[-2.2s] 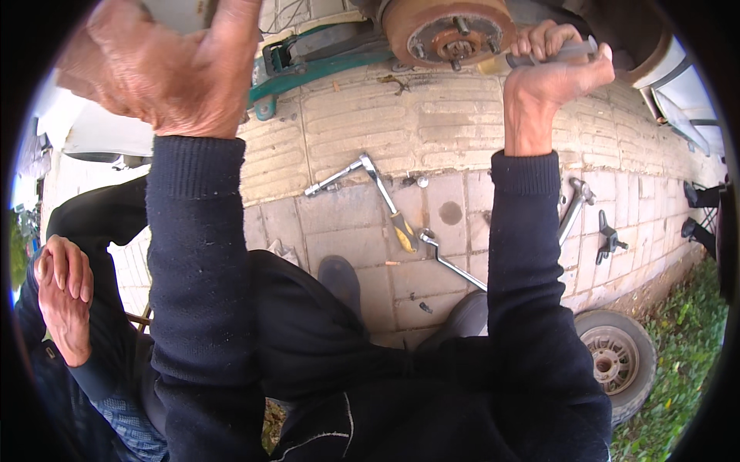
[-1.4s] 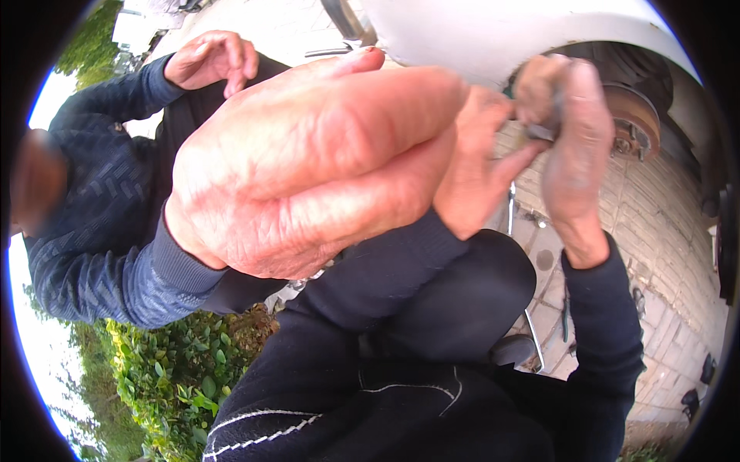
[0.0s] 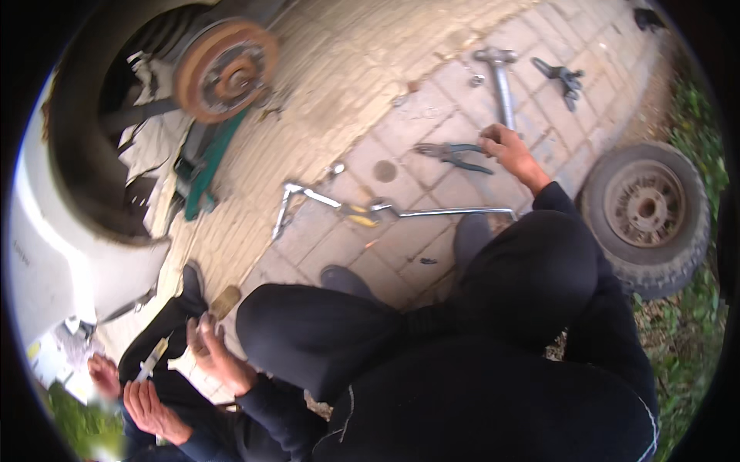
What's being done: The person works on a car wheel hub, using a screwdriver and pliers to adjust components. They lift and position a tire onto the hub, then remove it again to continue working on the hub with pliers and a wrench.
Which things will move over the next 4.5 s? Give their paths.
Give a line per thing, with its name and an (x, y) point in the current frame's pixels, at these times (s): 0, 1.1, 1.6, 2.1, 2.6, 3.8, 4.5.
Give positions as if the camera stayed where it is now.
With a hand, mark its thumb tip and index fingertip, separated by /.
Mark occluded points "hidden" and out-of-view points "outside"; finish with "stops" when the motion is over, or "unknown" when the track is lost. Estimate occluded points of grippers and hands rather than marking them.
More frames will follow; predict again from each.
car wheel with tire: (644, 218) (649, 213) (622, 160) (592, 157) (567, 131) (254, 99) (241, 98)
left hand: (198, 326)/(190, 320) (376, 149)/(367, 109) (643, 184)/(597, 96) (588, 177)/(568, 91) (539, 180)/(487, 84) (159, 204)/(166, 176) (148, 208)/(156, 176)
right hand: (480, 138)/(483, 137) (701, 188)/(702, 177) (658, 103)/(644, 108) (641, 171)/(628, 165) (655, 158)/(641, 147) outside outside

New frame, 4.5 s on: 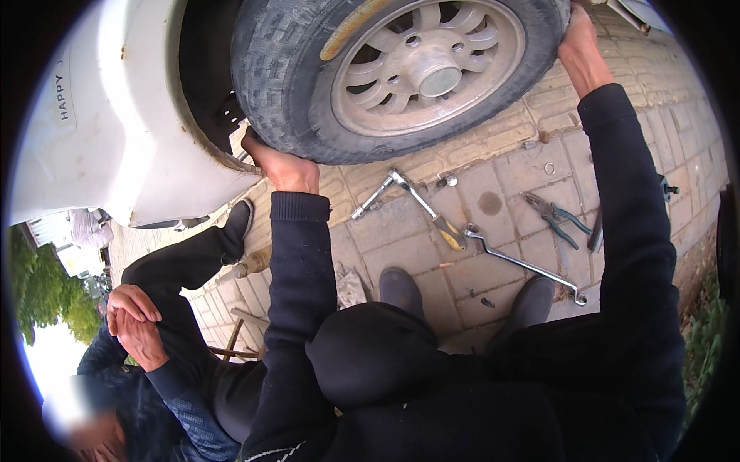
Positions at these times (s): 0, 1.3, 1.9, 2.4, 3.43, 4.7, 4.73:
car wheel with tire: (402, 67) (387, 65) (398, 62) (408, 55) (389, 58) (375, 78) (375, 76)
left hand: (241, 128)/(264, 99) (242, 127)/(260, 102) (243, 126)/(264, 96) (251, 125)/(275, 94) (254, 118)/(267, 101) (339, 69)/(224, 11) (340, 66)/(226, 10)
right hand: outside outside (563, 3)/outside (562, 4)/outside outside (516, 29)/(546, 1) (517, 30)/(546, 3)

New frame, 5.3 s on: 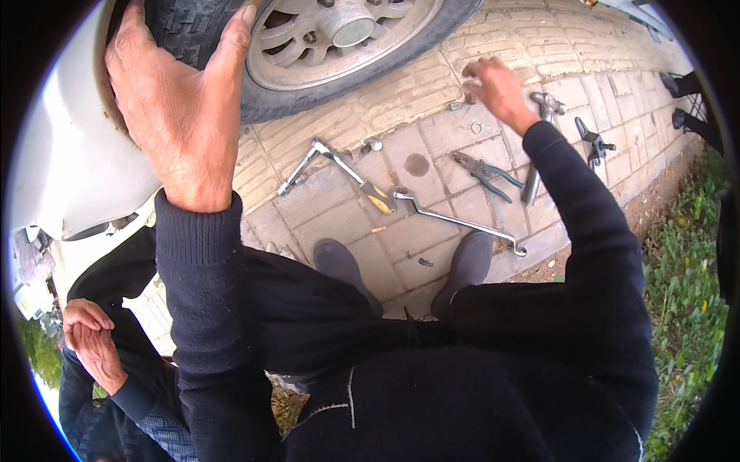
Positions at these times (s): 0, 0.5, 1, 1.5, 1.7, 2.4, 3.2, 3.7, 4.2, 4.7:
car wheel with tire: (318, 37) (315, 13) stops
silver lug nut: (456, 105) (450, 99) (422, 44) (381, 6) (380, 4) (378, 3) (384, 4) (386, 4) (380, 4) (374, 4)
left hand: (257, 19)/outside outside (158, 48)/(104, 52) (221, 73)/(200, 50) (234, 72)/(221, 47) (270, 84)/(264, 56) (304, 93)/(298, 65) (333, 109)/(324, 80) (326, 107)/(323, 87) (214, 85)/(204, 72)
right hand: (469, 84)/(469, 67) (447, 106)/(450, 97) (417, 50)/(425, 47) (381, 12)/(394, 16) (378, 10)/(397, 14) (379, 4)/(389, 14) (384, 6)/(399, 18) (384, 4)/(402, 17) outside/(402, 13) (369, 3)/(393, 16)

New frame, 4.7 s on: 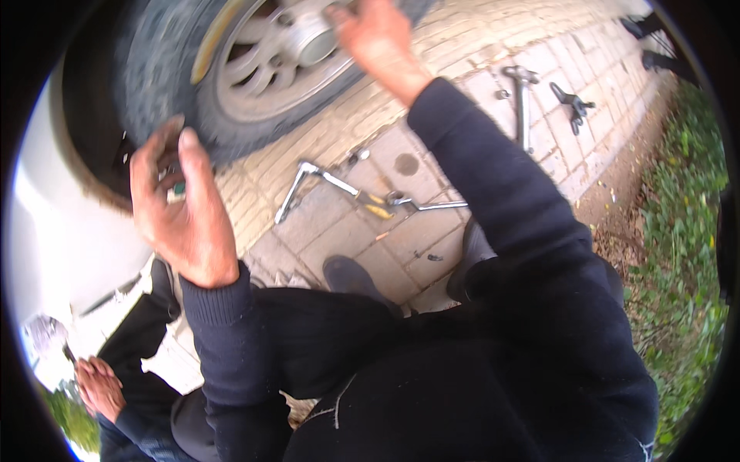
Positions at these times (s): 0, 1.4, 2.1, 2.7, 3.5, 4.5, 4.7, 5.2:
silver lug nut: (332, 13) (321, 11) (329, 15) (329, 16) (344, 12) (356, 10) stops
left hand: (189, 135)/(175, 124) (183, 136)/(175, 126) (184, 136)/(179, 126) (212, 135)/(204, 119) (267, 139)/(253, 123) (362, 174)/(355, 153) (371, 181)/(362, 161) (378, 188)/(370, 163)
right hand: (326, 13)/(353, 22) (316, 15)/(336, 29) (317, 19)/(336, 25) (327, 14)/(340, 29) (345, 15)/(353, 19) (359, 6)/(362, 22) (353, 6)/(365, 15) (349, 9)/(368, 12)

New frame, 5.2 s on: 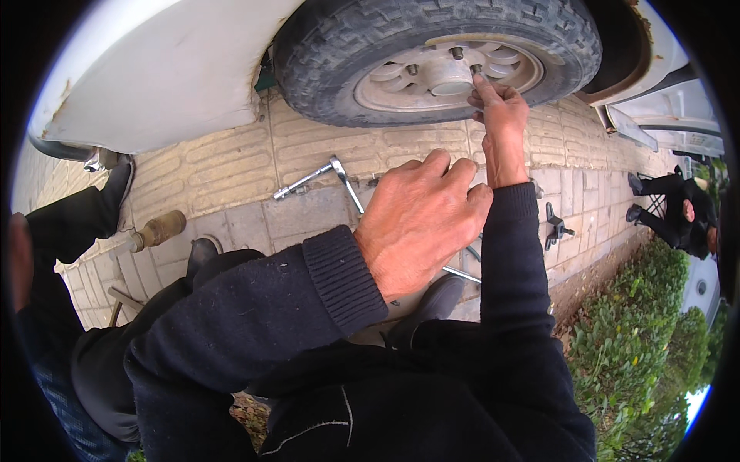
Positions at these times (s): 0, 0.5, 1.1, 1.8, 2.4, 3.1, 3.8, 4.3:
left hand: (452, 220)/(463, 199) (446, 226)/(458, 206) (425, 277)/(428, 269) (420, 283)/(420, 273) (421, 280)/(421, 273) (413, 282)/(423, 274) (411, 291)/(424, 280) (405, 292)/(417, 283)
right hand: (476, 73)/(482, 84) (475, 71)/(478, 83) (481, 71)/(476, 85) (490, 72)/(472, 91) (480, 67)/(471, 88) (470, 74)/(461, 67) (474, 64)/(469, 87) (466, 63)/(469, 88)

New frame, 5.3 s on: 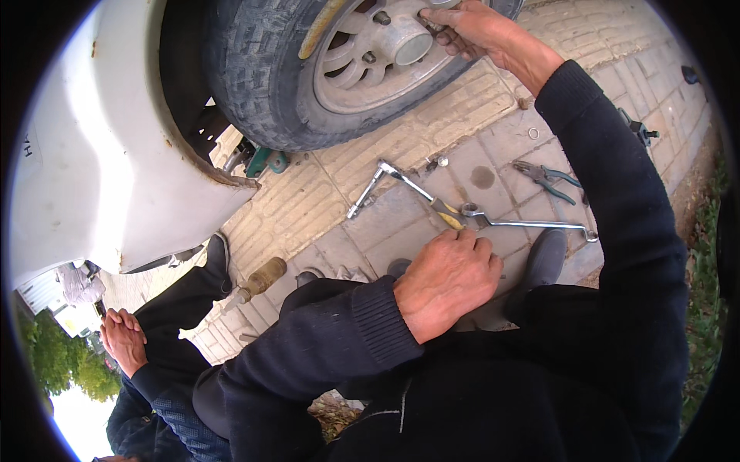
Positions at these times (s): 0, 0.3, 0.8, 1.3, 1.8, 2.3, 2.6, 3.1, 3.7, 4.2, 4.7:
car wheel with tire: (361, 52) (361, 52) (361, 52) (361, 41) (358, 36) (362, 37) (367, 42) (416, 66) (671, 171) (671, 255) (668, 273)
silver lug nut: (425, 16) (424, 17) (503, 67) hidden hidden hidden hidden hidden hidden hidden hidden
left hand: (464, 277)/(474, 265) (464, 273)/(476, 259) (444, 240)/(450, 209) (317, 137)/(292, 149) (302, 130)/(258, 124) (297, 131)/(254, 112) (301, 139)/(263, 118) (335, 170)/(289, 140) (595, 212)/(543, 107) (640, 279)/(653, 218) (631, 304)/(655, 284)
right hand: (422, 13)/(434, 33) (416, 9)/(425, 28) (486, 47)/(493, 67) (510, 8)/outside (492, 11)/outside (498, 14)/outside (505, 18)/outside (545, 69)/(547, 38) (691, 234)/(703, 210) (701, 286)/(711, 276) (712, 266)/(715, 254)

